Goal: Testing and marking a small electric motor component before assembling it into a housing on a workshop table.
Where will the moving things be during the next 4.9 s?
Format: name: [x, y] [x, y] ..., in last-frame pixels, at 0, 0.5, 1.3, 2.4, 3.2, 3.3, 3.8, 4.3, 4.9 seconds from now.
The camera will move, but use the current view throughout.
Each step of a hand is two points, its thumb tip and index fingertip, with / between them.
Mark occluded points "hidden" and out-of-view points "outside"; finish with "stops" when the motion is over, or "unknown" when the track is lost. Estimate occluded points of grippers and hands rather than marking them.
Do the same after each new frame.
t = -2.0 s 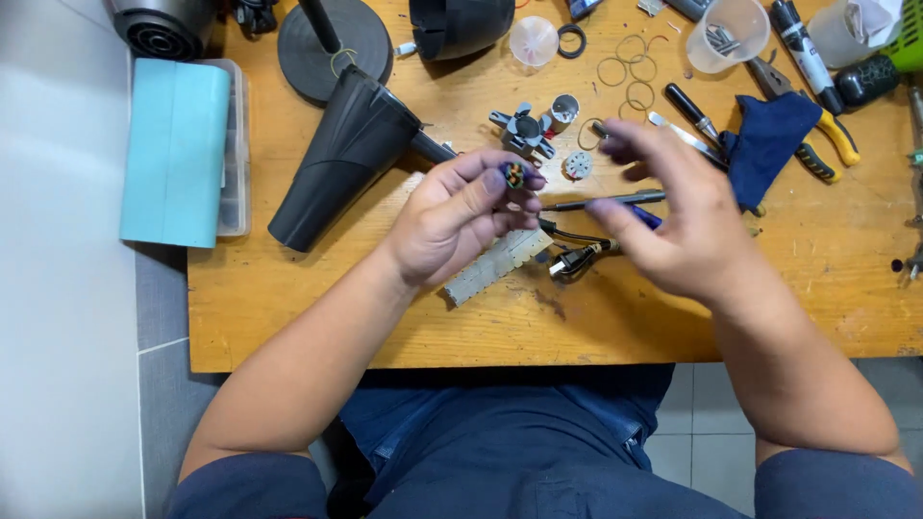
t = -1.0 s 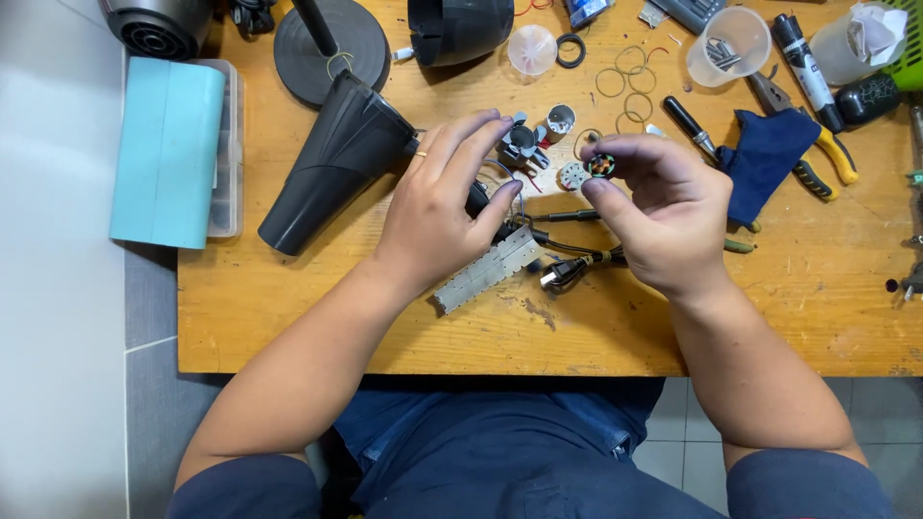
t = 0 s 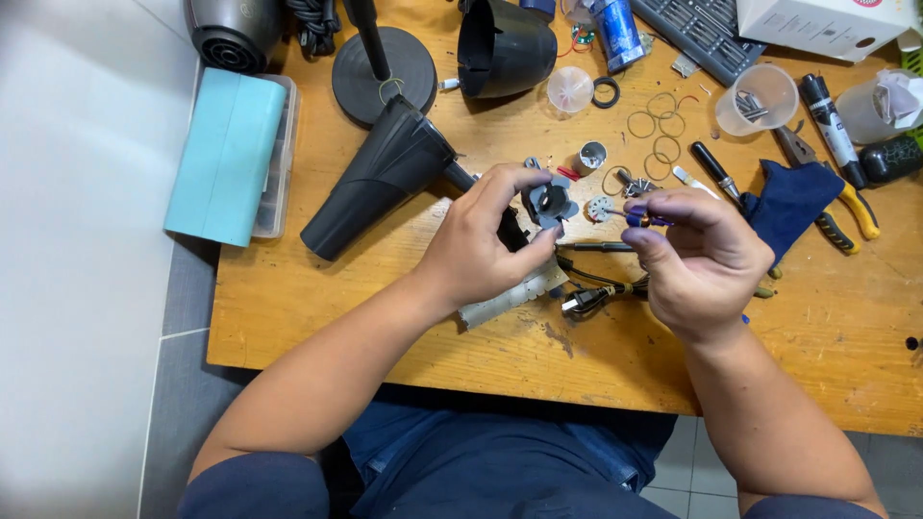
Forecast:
small motor rotor with copper windings: [639, 218] [623, 221] [585, 239] [576, 238] hidden hidden hidden hidden hidden
gray plastic motor housing: [549, 202] [550, 218] [550, 218] [557, 233] [560, 240] [560, 241] [564, 236] [567, 224] [575, 225]
left hand: [553, 231]/[551, 181] [550, 247]/[556, 195] [550, 258]/[533, 188] [554, 272]/[541, 201] [554, 280]/[545, 205] [555, 280]/[545, 204] [561, 274]/[551, 207] [556, 261]/[550, 189] [555, 246]/[552, 204]
right hand: [629, 230]/[654, 207] [625, 234]/[637, 214] [591, 253]/[605, 238] [583, 248]/[585, 236] [580, 251]/[583, 239] [580, 252]/[584, 241] [582, 250]/[591, 245] [601, 236]/[606, 229] [610, 220]/[607, 220]

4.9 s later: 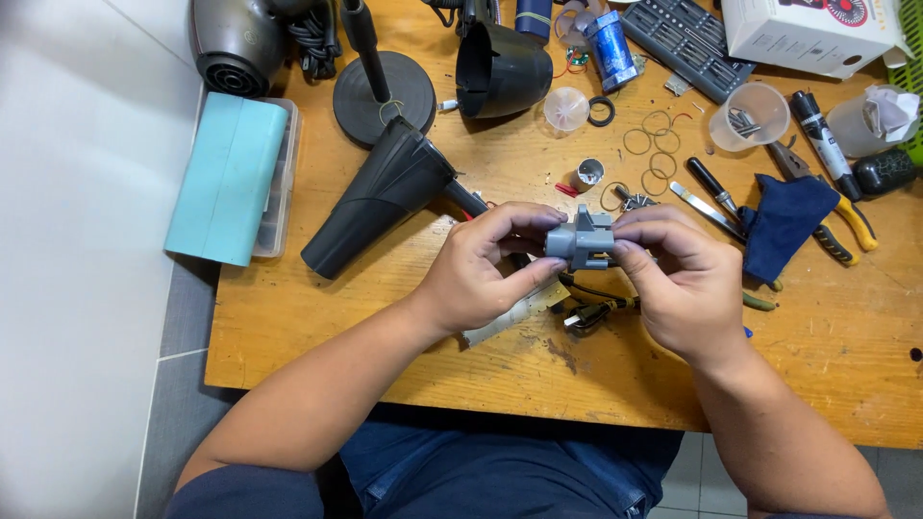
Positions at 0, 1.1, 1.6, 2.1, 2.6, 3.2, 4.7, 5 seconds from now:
left hand: [560, 264]/[556, 222] [567, 269]/[565, 227] [566, 265]/[561, 226] [569, 267]/[559, 229] [551, 267]/[557, 225] [547, 267]/[546, 237] [565, 284]/[543, 217] [544, 248]/[546, 239]
right hand: [614, 238]/[611, 237] [606, 233]/[602, 238] [595, 255]/[584, 241] [601, 253]/[597, 245] [574, 287]/[611, 254] [574, 283]/[586, 258] [618, 253]/[615, 229] [612, 254]/[614, 228]

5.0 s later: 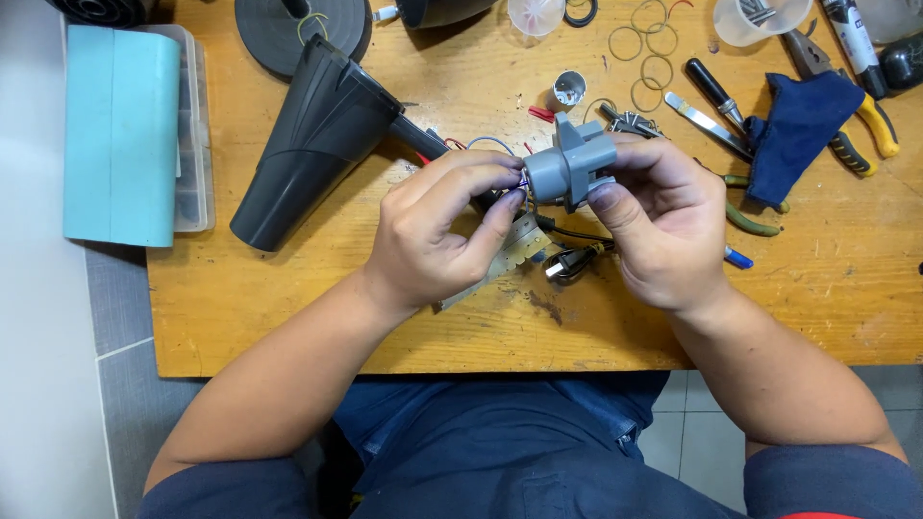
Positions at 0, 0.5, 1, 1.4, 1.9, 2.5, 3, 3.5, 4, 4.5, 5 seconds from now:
gray plastic motor housing: [570, 164] [564, 168] [562, 171] [566, 166] [563, 162] [518, 168] [529, 183] [532, 208] [537, 209] [537, 205] [532, 194]
round white motor end cap: hidden hidden hidden hidden hidden [584, 152] [603, 134] [565, 212] [565, 214] [565, 207] [622, 187]
left hand: [513, 193]/[515, 182] [507, 188]/[506, 188] [507, 187]/[508, 187] [504, 187]/[504, 187] [511, 184]/[511, 189] [525, 211]/[505, 142] [531, 212]/[521, 155] [502, 226]/[534, 169] [505, 228]/[539, 171] [500, 220]/[536, 169] [535, 234]/[517, 169]
right hand: [597, 192]/[599, 158] [586, 199]/[608, 153] [588, 206]/[617, 159] [594, 196]/[619, 151] [590, 199]/[622, 143] [591, 164]/[600, 125] [594, 149]/[610, 103] [560, 236]/[570, 188] [567, 234]/[570, 186] [568, 228]/[577, 180] [627, 214]/[646, 156]

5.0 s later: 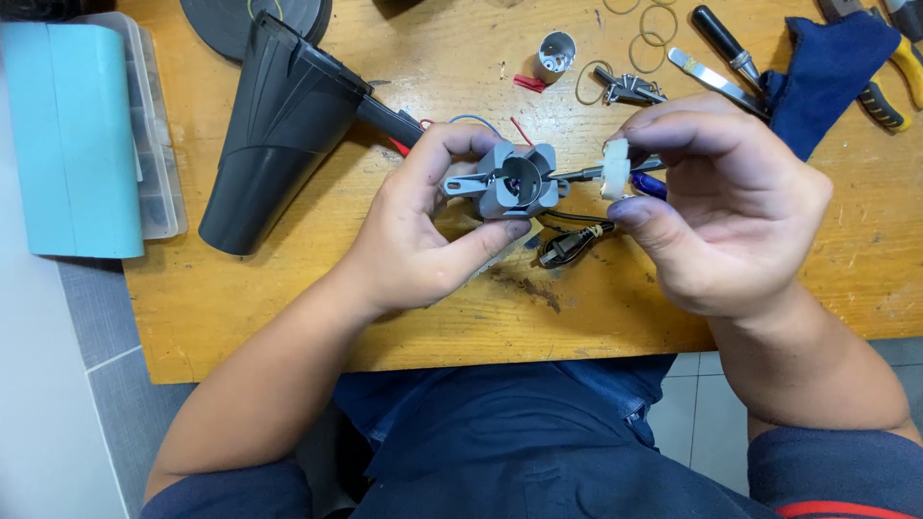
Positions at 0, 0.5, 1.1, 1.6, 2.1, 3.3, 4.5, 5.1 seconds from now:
gray plastic motor housing: [515, 180] [513, 180] [527, 195] [528, 190] [530, 193] [529, 213] [531, 204] [524, 205]
round white motor end cap: [616, 169] [611, 169] [585, 182] [559, 193] [556, 199] [558, 216] [563, 207] [555, 205]
left hand: [521, 225]/[497, 153] [524, 230]/[497, 158] [518, 219]/[519, 160] [505, 213]/[521, 159] [506, 213]/[520, 159] [499, 217]/[525, 171] [513, 215]/[526, 170] [492, 224]/[517, 168]
right hand: [622, 200]/[644, 131] [630, 186]/[632, 143] [582, 209]/[603, 146] [558, 221]/[568, 192] [557, 224]/[559, 186] [552, 233]/[574, 208] [559, 219]/[570, 208] [554, 234]/[570, 207]

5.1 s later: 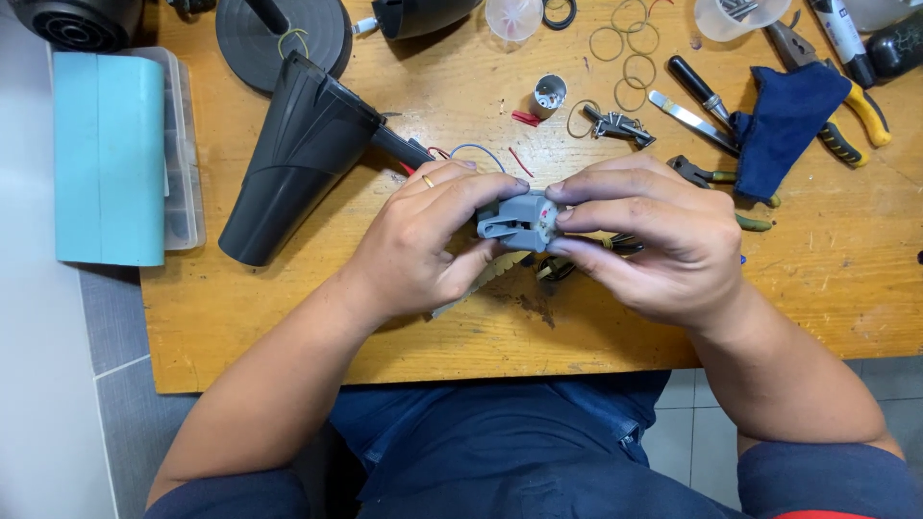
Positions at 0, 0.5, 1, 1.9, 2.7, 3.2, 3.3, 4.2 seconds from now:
gray plastic motor housing: [519, 222] [521, 217] [522, 225] [525, 233] [524, 235] [524, 244] [524, 242] [523, 223]
left hand: [490, 240]/[513, 188] [515, 252]/[504, 203] [500, 233]/[510, 218] [518, 248]/[516, 207] [513, 244]/[518, 206] [507, 239]/[521, 213] [500, 232]/[519, 211] [521, 271]/[512, 203]
right hand: [546, 246]/[560, 222] [562, 240]/[568, 211] [557, 241]/[558, 224] [547, 247]/[551, 210] [548, 246]/[550, 205] [549, 253]/[543, 213] [549, 250]/[545, 210] [535, 268]/[553, 202]

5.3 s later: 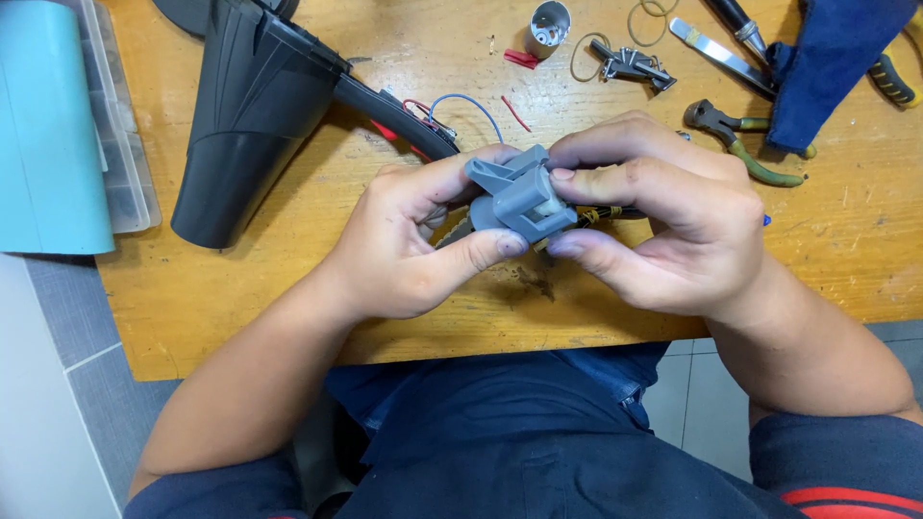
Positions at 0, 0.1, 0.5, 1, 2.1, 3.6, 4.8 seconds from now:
gray plastic motor housing: [519, 196] [518, 199] [527, 212] [521, 239] [527, 243] [534, 161] [530, 154]
round white motor end cap: [549, 200] [552, 203] [561, 213] [551, 242] [547, 252] hidden hidden
left hand: [518, 240]/[526, 168] [523, 248]/[516, 154] [518, 248]/[520, 169] [494, 237]/[524, 194] [516, 227]/[532, 201] [480, 206]/[507, 138] [499, 190]/[504, 123]
right hand: [553, 241]/[559, 189] [563, 222]/[562, 197] [554, 239]/[573, 211] [551, 272]/[596, 237] [545, 277]/[585, 263] [591, 155]/[579, 114] [566, 178]/[577, 64]

